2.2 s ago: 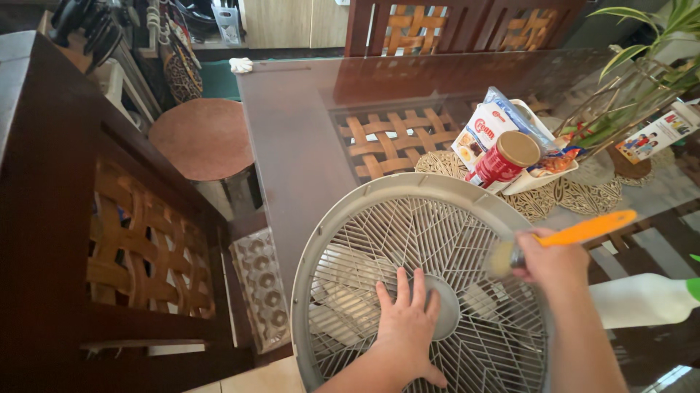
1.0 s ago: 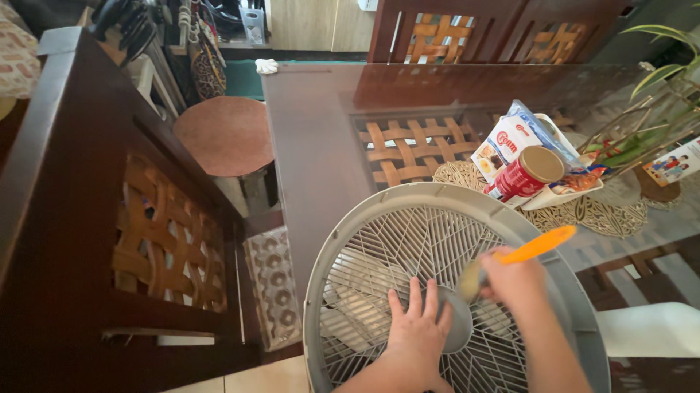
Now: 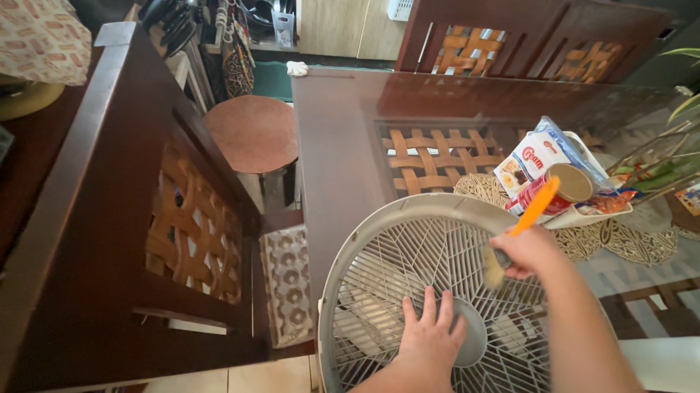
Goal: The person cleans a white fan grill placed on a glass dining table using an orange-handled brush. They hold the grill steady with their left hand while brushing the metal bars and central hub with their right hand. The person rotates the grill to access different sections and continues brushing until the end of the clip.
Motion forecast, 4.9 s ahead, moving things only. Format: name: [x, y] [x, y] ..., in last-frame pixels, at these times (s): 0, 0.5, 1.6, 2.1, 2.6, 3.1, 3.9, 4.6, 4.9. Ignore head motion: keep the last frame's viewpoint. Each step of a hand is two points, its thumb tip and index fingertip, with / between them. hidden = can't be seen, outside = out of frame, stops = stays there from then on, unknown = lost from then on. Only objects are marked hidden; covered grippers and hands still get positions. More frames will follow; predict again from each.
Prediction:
orange-handled brush: [522, 227] [511, 225] [486, 222] [485, 240] [486, 240] [500, 208] [467, 188] [456, 199] [453, 208]
left hand: [453, 389]/[460, 316] [449, 367]/[461, 312] [448, 387]/[459, 315] [449, 383]/[460, 315] [448, 383]/[459, 316] [425, 352]/[427, 304] [413, 359]/[419, 308] [410, 362]/[419, 306] [411, 365]/[420, 307]
right hand: [495, 233]/[499, 237] [487, 240]/[492, 243] [460, 214]/[468, 208] [465, 252]/[469, 258] [459, 249]/[461, 256] [463, 207]/[466, 200] [440, 209]/[448, 208] [433, 223]/[436, 221] [430, 227]/[432, 225]

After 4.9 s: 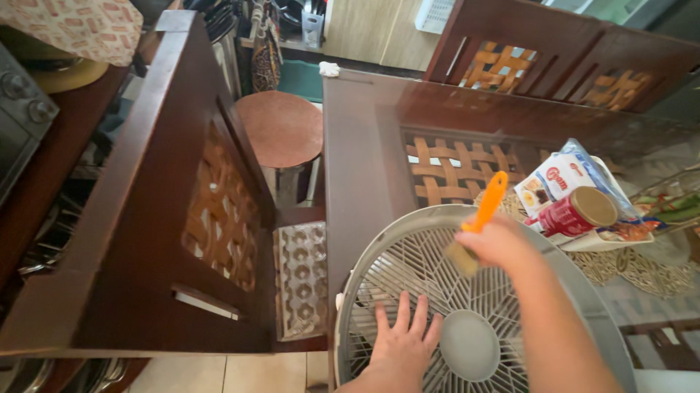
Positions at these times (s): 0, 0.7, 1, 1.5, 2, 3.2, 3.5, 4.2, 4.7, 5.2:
orange-handled brush: [479, 222] [485, 246] [483, 262] [494, 244] [465, 237] [485, 249] [479, 240] [447, 225] [457, 218] [432, 220]
left hand: [423, 371]/[436, 315] outside/[436, 313] [423, 388]/[438, 314] [422, 383]/[437, 314] [424, 376]/[438, 314] [421, 386]/[436, 312] [427, 375]/[442, 310] [426, 370]/[441, 313] [417, 367]/[420, 328] [408, 369]/[413, 330]
right hand: [454, 238]/[455, 236] [459, 262]/[465, 256] [456, 268]/[463, 266] [467, 253]/[473, 249] [439, 241]/[440, 231] [464, 263]/[467, 267] [452, 245]/[461, 247] [430, 231]/[438, 227] [425, 229]/[436, 216] [421, 233]/[426, 216]

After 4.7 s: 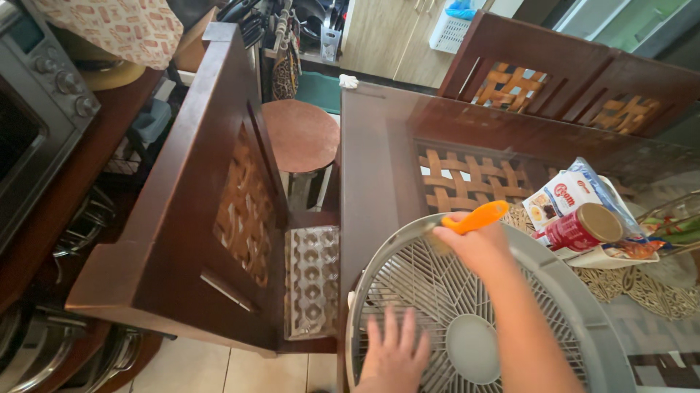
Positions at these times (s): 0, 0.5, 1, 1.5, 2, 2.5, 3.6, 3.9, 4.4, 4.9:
orange-handled brush: [464, 226] [439, 227] [446, 236] [437, 262] [423, 254] [420, 274] [456, 284] [445, 269] [487, 304] [418, 341]
left hand: [419, 368]/[423, 331] [410, 370]/[416, 333] [410, 368]/[416, 333] [408, 372]/[414, 333] [407, 371]/[415, 332] [405, 371]/[414, 331] [405, 373]/[414, 333] [404, 372]/[413, 333] [369, 339]/[334, 291] [359, 327]/[348, 300]
right hand: [432, 234]/[443, 223] [428, 238]/[434, 223] [427, 256]/[436, 244] [418, 269]/[423, 255] [407, 276]/[411, 262] [405, 282]/[410, 271] [439, 285]/[442, 269] [433, 273]/[438, 258] [446, 305]/[443, 289] [393, 331]/[394, 327]

